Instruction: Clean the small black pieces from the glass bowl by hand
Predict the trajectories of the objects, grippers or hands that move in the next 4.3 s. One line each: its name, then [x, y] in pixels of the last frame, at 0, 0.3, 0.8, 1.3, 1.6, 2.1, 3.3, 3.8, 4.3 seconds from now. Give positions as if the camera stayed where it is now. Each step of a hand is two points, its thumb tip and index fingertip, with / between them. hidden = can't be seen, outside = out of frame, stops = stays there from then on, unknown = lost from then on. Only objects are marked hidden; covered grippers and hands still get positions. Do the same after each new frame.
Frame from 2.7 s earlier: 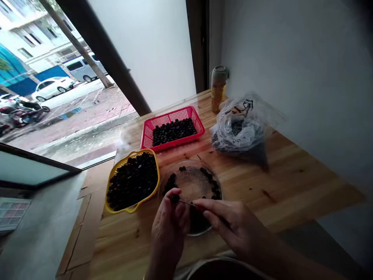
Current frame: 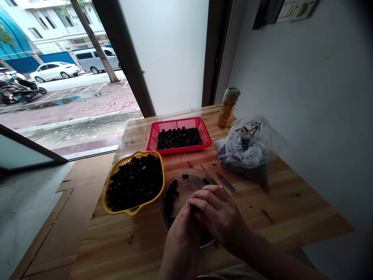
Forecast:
small black plastic piece: [193, 210] [194, 210] [198, 207] [199, 210] [202, 211] [205, 217] [195, 212] [192, 158] [195, 137]
left hand: [191, 202]/[198, 198] [191, 207]/[197, 203] [194, 209]/[197, 205] [193, 208]/[199, 202] [197, 210]/[205, 206] [196, 212]/[202, 212] [189, 210]/[195, 205] unknown
right hand: [195, 208]/[187, 203] [198, 209]/[189, 206] [200, 210]/[192, 202] [196, 215]/[191, 204] [203, 208]/[192, 208] [201, 223]/[197, 218] [196, 212]/[188, 206] [193, 161]/[192, 158] [196, 139]/[192, 133]

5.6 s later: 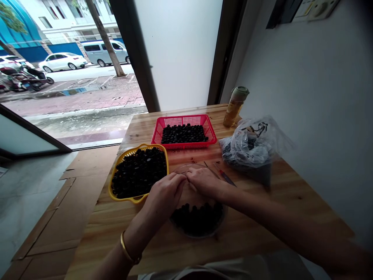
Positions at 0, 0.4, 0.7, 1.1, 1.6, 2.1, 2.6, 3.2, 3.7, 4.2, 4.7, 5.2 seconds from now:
small round black piece: hidden hidden hidden [215, 192] [218, 193] [205, 207] [197, 212] [200, 207] [203, 209] [198, 217] [201, 222] [200, 221]
left hand: [182, 181]/[187, 183] [196, 178]/[196, 172] [194, 179]/[192, 172] [192, 179]/[190, 172] [197, 175]/[197, 174] [201, 212]/[199, 191] [193, 213]/[190, 190] [200, 210]/[190, 192] [202, 215]/[196, 201] [200, 221]/[200, 215] [202, 231]/[206, 220] [200, 229]/[201, 209]
right hand: [190, 181]/[186, 180] [211, 181]/[205, 178] [218, 190]/[214, 190] [215, 191]/[212, 191] [219, 193]/[215, 193] [208, 205]/[207, 205] [201, 211]/[191, 208] [206, 210]/[205, 205] [208, 208]/[209, 209] [203, 219]/[201, 214] [203, 227]/[204, 223] [203, 222]/[204, 217]

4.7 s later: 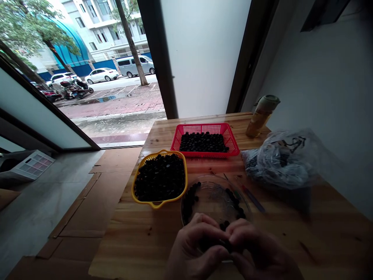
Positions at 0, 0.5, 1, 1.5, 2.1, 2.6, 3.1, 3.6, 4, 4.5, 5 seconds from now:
small round black piece: [225, 243] [225, 241] [242, 225] [227, 223] [221, 236] [217, 233] [215, 233] [213, 232] [212, 236] [217, 247] [215, 254]
small black plastic shell: hidden hidden hidden [190, 199] [213, 236] [209, 232] [208, 231] [205, 230] [206, 234] [210, 247] [205, 256]
left hand: [228, 254]/[231, 242] [227, 252]/[226, 228] [169, 165]/[170, 165] [188, 198]/[189, 193] [211, 236]/[216, 236] [208, 231]/[214, 233] [206, 230]/[211, 233] [203, 230]/[209, 233] [205, 234]/[210, 234] [209, 251]/[207, 237] [201, 254]/[205, 247]
right hand: [227, 248]/[229, 245] [227, 243]/[229, 238] [243, 227]/[245, 221] [227, 227]/[228, 222] [222, 240]/[222, 238] [217, 238]/[217, 236] [215, 238]/[215, 235] [210, 237]/[213, 235] [211, 242]/[211, 239] [215, 255]/[215, 248] [213, 261]/[214, 254]

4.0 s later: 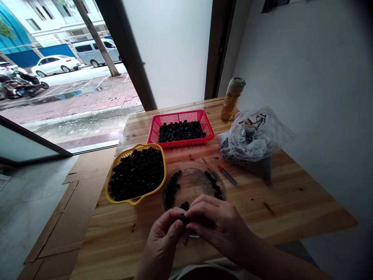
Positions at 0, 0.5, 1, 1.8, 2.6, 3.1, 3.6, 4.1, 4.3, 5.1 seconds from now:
small round black piece: [187, 219] [191, 228] [190, 235] [181, 259] [179, 237] hidden hidden hidden hidden hidden
small black plastic shell: [182, 219] [187, 229] [183, 239] [180, 262] [182, 259] [139, 261] outside outside [192, 235] hidden
left hand: [181, 219]/[188, 218] [185, 234]/[184, 222] [179, 239]/[185, 231] [176, 265]/[182, 255] [181, 259]/[185, 257] [141, 261]/[142, 257] outside outside [192, 244]/[193, 234] [184, 199]/[182, 202]
right hand: [186, 225]/[185, 223] [189, 236]/[189, 230] [188, 241]/[188, 236] [183, 265]/[181, 264] [189, 249]/[181, 259] outside [208, 242]/[206, 233] outside [237, 239]/[229, 237] [198, 197]/[197, 196]

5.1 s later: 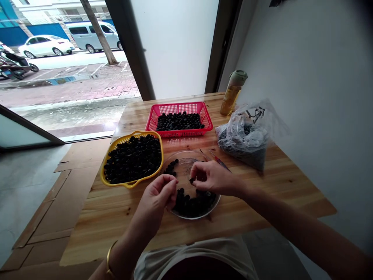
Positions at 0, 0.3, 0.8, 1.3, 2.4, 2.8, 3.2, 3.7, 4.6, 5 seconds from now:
small round black piece: [192, 180] [196, 183] [211, 161] [218, 172] [206, 182] [205, 185] [202, 190] [201, 195] [199, 195] [191, 197]
left hand: [180, 182]/[178, 185] [198, 180]/[194, 186] [194, 168]/[196, 168] [183, 177]/[188, 178] [206, 177]/[197, 183] [202, 182]/[196, 186] [203, 192]/[202, 187] [204, 196]/[201, 196] [184, 194]/[185, 188] [179, 195]/[181, 194]
right hand: [193, 183]/[192, 182] [196, 185]/[198, 186] [212, 164]/[210, 159] [217, 177]/[214, 172] [204, 189]/[208, 181] [201, 190]/[207, 185] [202, 193]/[207, 192] [203, 197]/[204, 193] [199, 199]/[202, 195] [192, 200]/[191, 198]

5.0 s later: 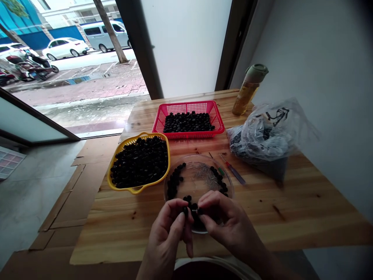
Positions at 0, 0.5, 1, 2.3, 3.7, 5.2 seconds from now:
small black plastic shell: [185, 211] [182, 214] [176, 217] [176, 225] [174, 224] [174, 249]
small round black piece: [200, 211] [194, 214] [185, 220] [182, 227] [179, 227] [179, 250]
left hand: [187, 209]/[189, 206] [180, 215]/[185, 207] [175, 218]/[180, 210] [173, 229]/[177, 218] [172, 225]/[174, 215] [167, 257]/[176, 242]
right hand: [201, 215]/[200, 212] [195, 218]/[193, 217] [189, 223]/[184, 223] [184, 230]/[177, 228] [177, 230]/[176, 233] [175, 260]/[180, 239]

